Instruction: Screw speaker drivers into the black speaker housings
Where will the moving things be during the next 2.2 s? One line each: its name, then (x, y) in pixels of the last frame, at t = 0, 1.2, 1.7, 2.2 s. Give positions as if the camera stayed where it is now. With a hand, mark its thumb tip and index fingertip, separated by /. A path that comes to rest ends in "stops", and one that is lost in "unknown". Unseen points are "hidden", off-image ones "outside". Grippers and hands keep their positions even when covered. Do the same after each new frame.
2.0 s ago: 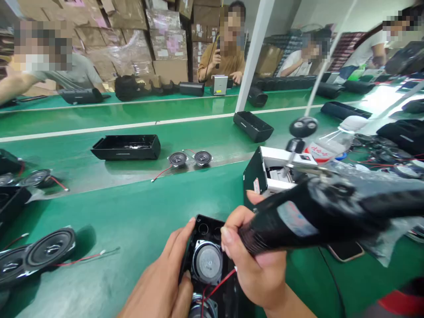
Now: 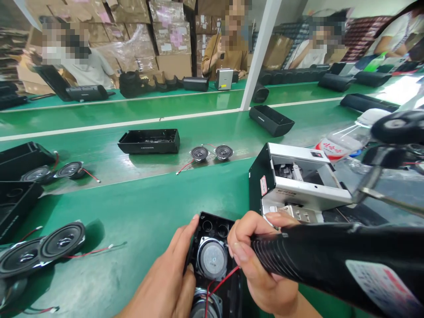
black electric screwdriver: (338, 261) (326, 206) (375, 195) (317, 204)
left hand: (186, 264)/(198, 219) (198, 256)/(210, 225) (356, 227)/(353, 176) (286, 180)/(286, 155)
right hand: (239, 240)/(264, 216) (240, 217)/(260, 195) unknown

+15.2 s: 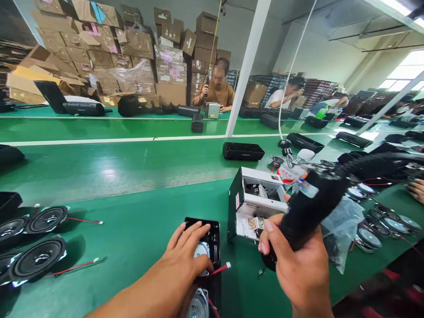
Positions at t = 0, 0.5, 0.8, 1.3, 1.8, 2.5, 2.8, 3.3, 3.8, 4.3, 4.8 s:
black electric screwdriver: (306, 210) (291, 262) (276, 227) (267, 209) (255, 202) (239, 200) (245, 193) (242, 200) (247, 197) (246, 198) (356, 233)
red speaker wire with white connector: (216, 271) (182, 263) (183, 262) (186, 260) (189, 263) (198, 262) (202, 262) (208, 261) (208, 261) (196, 291) (200, 255)
left hand: (188, 282)/(210, 275) (190, 256)/(190, 266) (186, 253)/(189, 266) (185, 252)/(189, 267) (187, 251)/(191, 267) (237, 221)/(224, 171) (268, 202)/(267, 196) (171, 269)/(200, 244) (195, 268)/(209, 264) (193, 295)/(200, 298) (192, 239)/(194, 253)
right hand: (267, 215)/(280, 213) (269, 247)/(267, 270) (237, 214)/(272, 187) (222, 213)/(241, 189) (209, 216)/(218, 204) (207, 212)/(213, 211) unknown

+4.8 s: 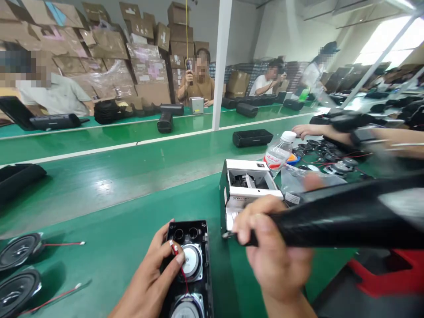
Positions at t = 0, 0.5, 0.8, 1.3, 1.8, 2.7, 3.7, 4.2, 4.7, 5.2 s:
black electric screwdriver: (335, 219) (315, 193) (297, 265) (259, 260) (250, 257) (255, 249) (264, 271) (251, 236) (255, 234) (271, 230)
red speaker wire with white connector: (182, 268) (179, 272) (170, 272) (165, 272) (164, 270) (183, 266) (167, 266) (170, 261) (175, 260) (180, 260)
left hand: (180, 247)/(185, 260) (180, 243)/(187, 260) (181, 244)/(187, 261) (182, 245)/(188, 260) (183, 246)/(187, 262) (181, 244)/(189, 249) (176, 239)/(182, 252) (176, 238)/(182, 253) (178, 239)/(185, 253) (176, 237)/(182, 250)
right hand: (255, 211)/(277, 193) (257, 207)/(285, 176) (258, 235)/(287, 197) (221, 241)/(257, 208) (215, 242)/(246, 213) (207, 254)/(210, 247) (242, 243)/(245, 252) (212, 234)/(234, 202) (201, 251)/(214, 225) (218, 242)/(234, 211)

